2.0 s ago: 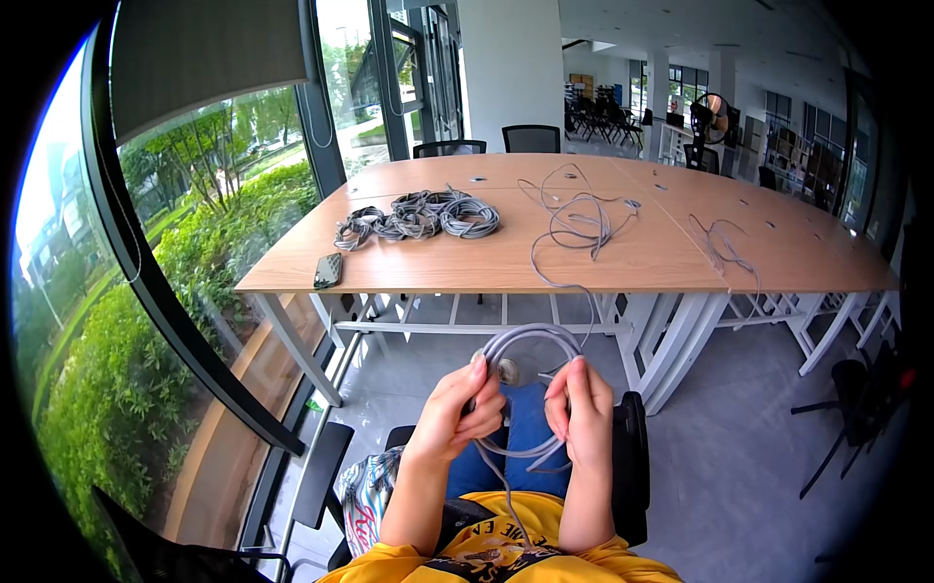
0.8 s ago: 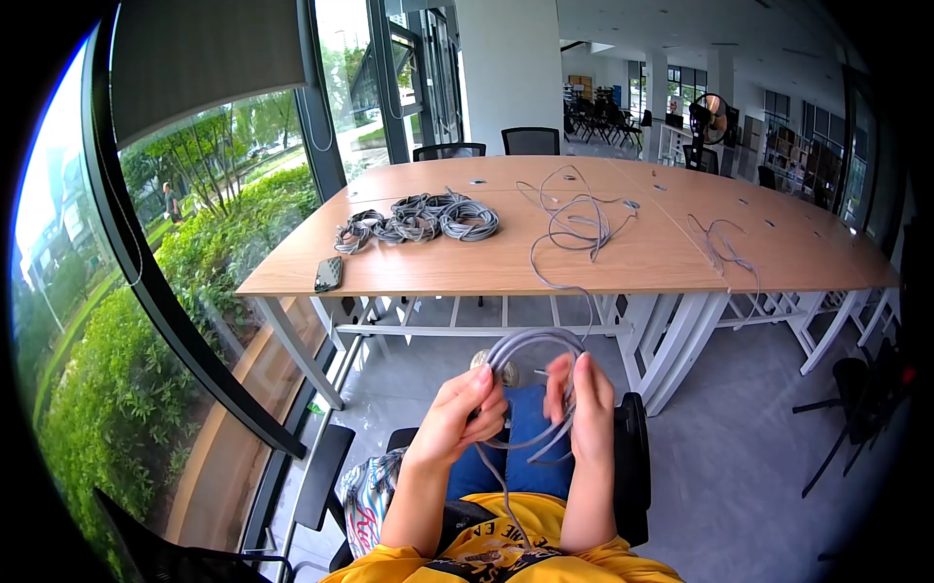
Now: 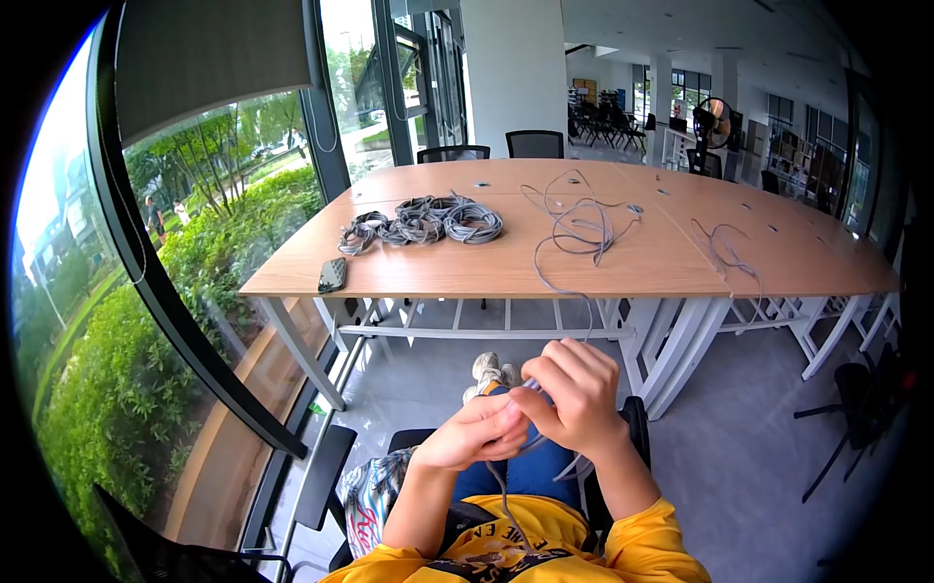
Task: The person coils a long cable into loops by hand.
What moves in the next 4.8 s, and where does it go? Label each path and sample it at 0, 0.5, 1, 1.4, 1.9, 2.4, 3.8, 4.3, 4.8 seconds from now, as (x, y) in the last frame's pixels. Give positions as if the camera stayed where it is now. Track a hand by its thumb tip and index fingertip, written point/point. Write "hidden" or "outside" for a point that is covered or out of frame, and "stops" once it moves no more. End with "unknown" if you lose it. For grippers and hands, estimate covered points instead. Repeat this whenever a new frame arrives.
long grey cable: (534, 411) (543, 405) (550, 415) (549, 415) (551, 412) (556, 404) (544, 415) stops
left hand: (510, 401)/(506, 435) (533, 404)/(534, 416) unknown
right hand: (514, 381)/(541, 379) (553, 352)/(579, 381) (572, 354)/(597, 383) (573, 350)/(601, 382) (573, 348)/(599, 381) (573, 351)/(595, 380) (549, 364)/(579, 392) stops

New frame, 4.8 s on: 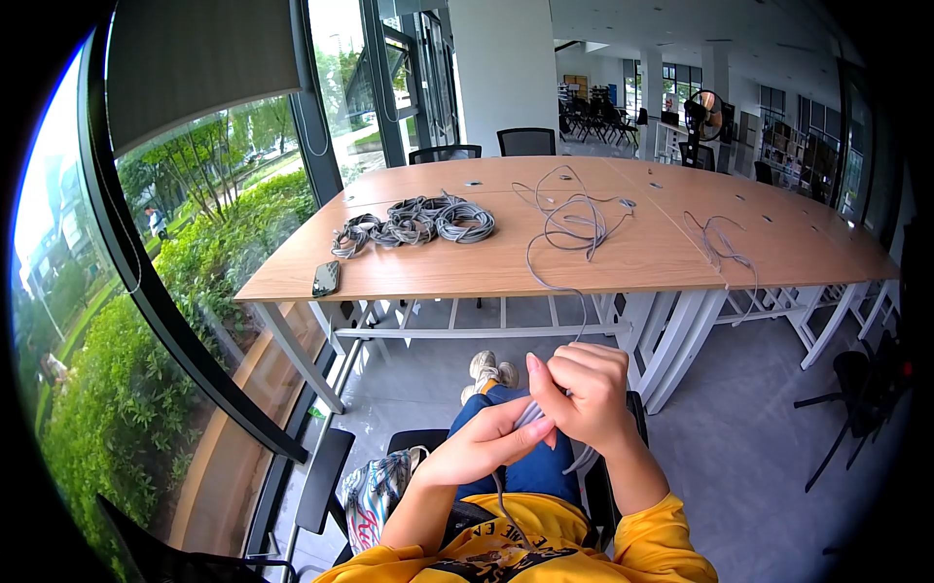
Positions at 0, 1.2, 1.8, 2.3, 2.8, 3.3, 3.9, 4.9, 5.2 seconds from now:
long grey cable: (534, 412) (523, 360) (514, 359) (501, 370) (490, 370) (537, 369) (521, 374) (424, 323) (447, 328)
right hand: (538, 359)/(568, 386) (568, 320)/(563, 338) (541, 313)/(550, 299) (513, 354)/(525, 342) (500, 373)/(515, 367) (562, 325)/(575, 321) (554, 343)/(552, 331) (555, 352)/(568, 336) (550, 362)/(549, 339)

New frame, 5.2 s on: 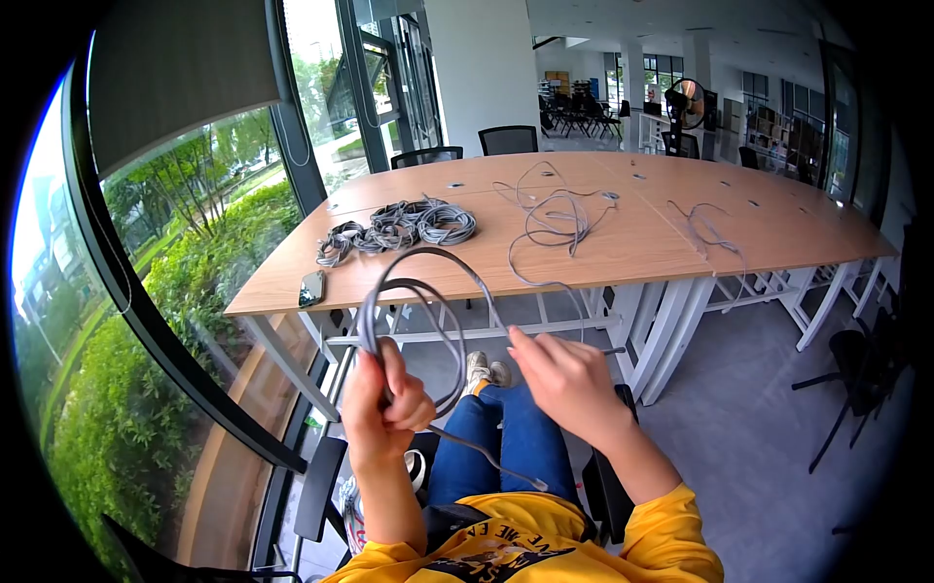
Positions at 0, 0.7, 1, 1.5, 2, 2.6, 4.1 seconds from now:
long grey cable: (417, 332) (399, 319) (381, 323) (403, 317) (419, 320) (446, 355) (450, 357)
left hand: (353, 353)/(390, 385) (437, 340)/(458, 360) (359, 321)/(390, 347) (350, 320)/(381, 349) (368, 327)/(394, 369) (359, 348)/(378, 396) (367, 346)/(377, 391)
right hand: (526, 361)/(523, 338) (504, 391)/(492, 367) (499, 398)/(501, 373) (547, 362)/(551, 356) (540, 367)/(544, 363) (497, 373)/(495, 348) (544, 327)/(541, 305)

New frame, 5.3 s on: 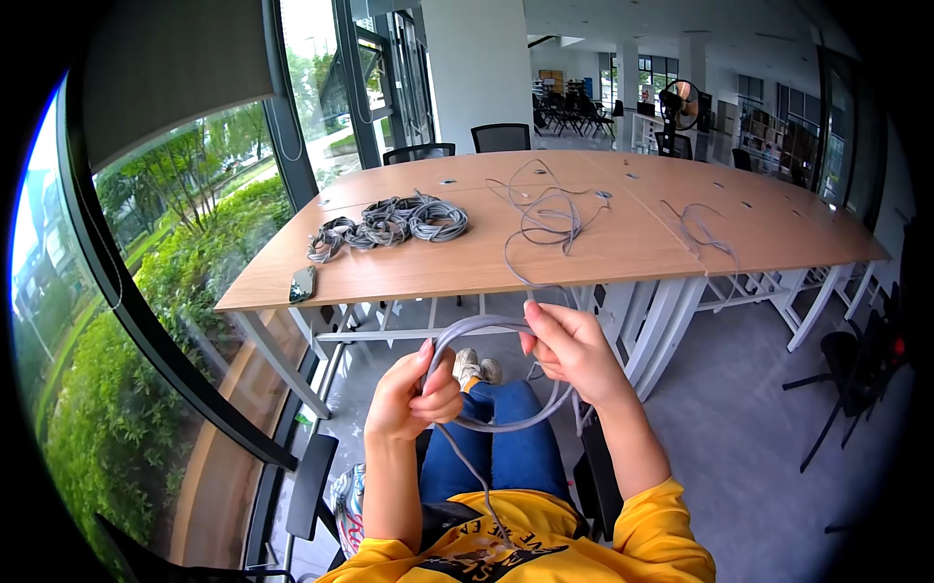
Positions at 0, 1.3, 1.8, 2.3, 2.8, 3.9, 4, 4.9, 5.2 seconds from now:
long grey cable: (499, 373) (485, 360) (430, 343) (368, 342) (404, 351) (392, 344) (392, 331) (364, 326) (408, 339)
left hand: (420, 339)/(424, 388) (423, 336)/(452, 379) (335, 349)/(375, 292) (277, 344)/(301, 287) (330, 372)/(361, 306) (332, 380)/(386, 370) (373, 369)/(409, 394) (392, 307)/(408, 346) (370, 315)/(383, 354)
right hand: (533, 304)/(528, 351) (511, 320)/(525, 337) (495, 339)/(477, 349) (503, 339)/(514, 350) (502, 311)/(518, 337) (498, 330)/(514, 350) (495, 338)/(503, 340) (510, 375)/(508, 364) (425, 347)/(438, 320)

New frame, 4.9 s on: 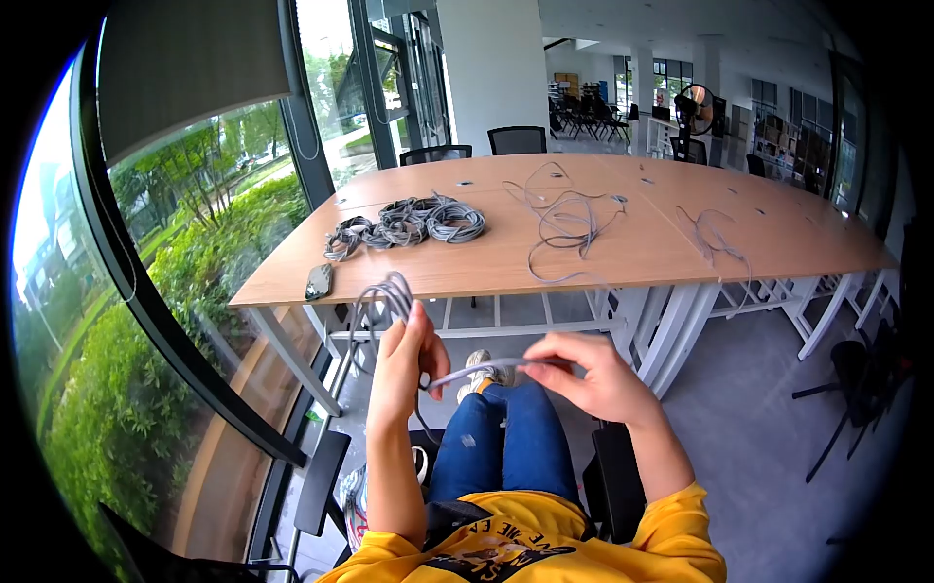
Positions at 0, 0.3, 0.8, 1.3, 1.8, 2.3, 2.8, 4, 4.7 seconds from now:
long grey cable: (385, 324) (429, 337) (454, 368) (492, 355) (500, 352) (513, 348) (509, 355) (503, 350) (495, 345)
left hand: (413, 305)/(428, 345) (391, 313)/(404, 352) (378, 323)/(385, 361) (421, 319)/(450, 345) (465, 331)/(472, 351) (490, 341)/(479, 376) (453, 337)/(480, 369) (438, 333)/(450, 360) (423, 319)/(427, 363)
right hand: (529, 375)/(527, 364) (448, 345)/(460, 319) (476, 346)/(466, 294) (521, 299)/(516, 319) (523, 319)/(533, 334) (519, 278)/(530, 315) (538, 280)/(527, 317) (542, 273)/(529, 312) (525, 293)/(544, 349)

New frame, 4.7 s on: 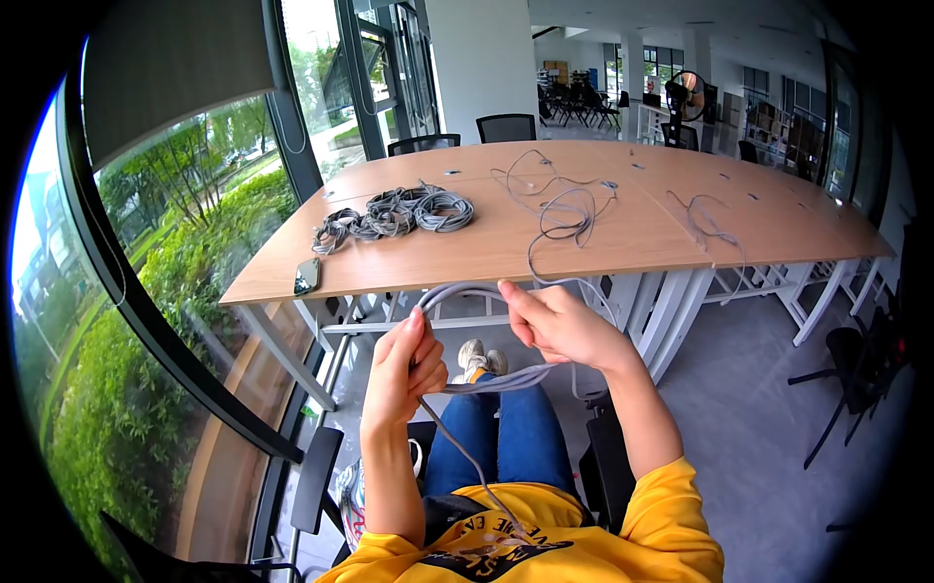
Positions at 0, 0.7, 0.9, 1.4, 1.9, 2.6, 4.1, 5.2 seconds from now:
long grey cable: (482, 338) (443, 324) (455, 320) (461, 326) (461, 333) (467, 332) (454, 348) (385, 309)
left hand: (406, 312)/(413, 357) (358, 312)/(375, 359) (369, 312)/(388, 358) (378, 316)/(400, 363) (389, 328)/(424, 376) (419, 323)/(444, 375) (383, 353)/(406, 397) (364, 330)/(392, 367)
right hand: (511, 283)/(533, 341) (514, 304)/(504, 324) (520, 288)/(515, 320) (517, 297)/(535, 340) (550, 288)/(536, 351) (508, 331)/(508, 376) (524, 303)/(496, 350) (491, 373)/(501, 369)

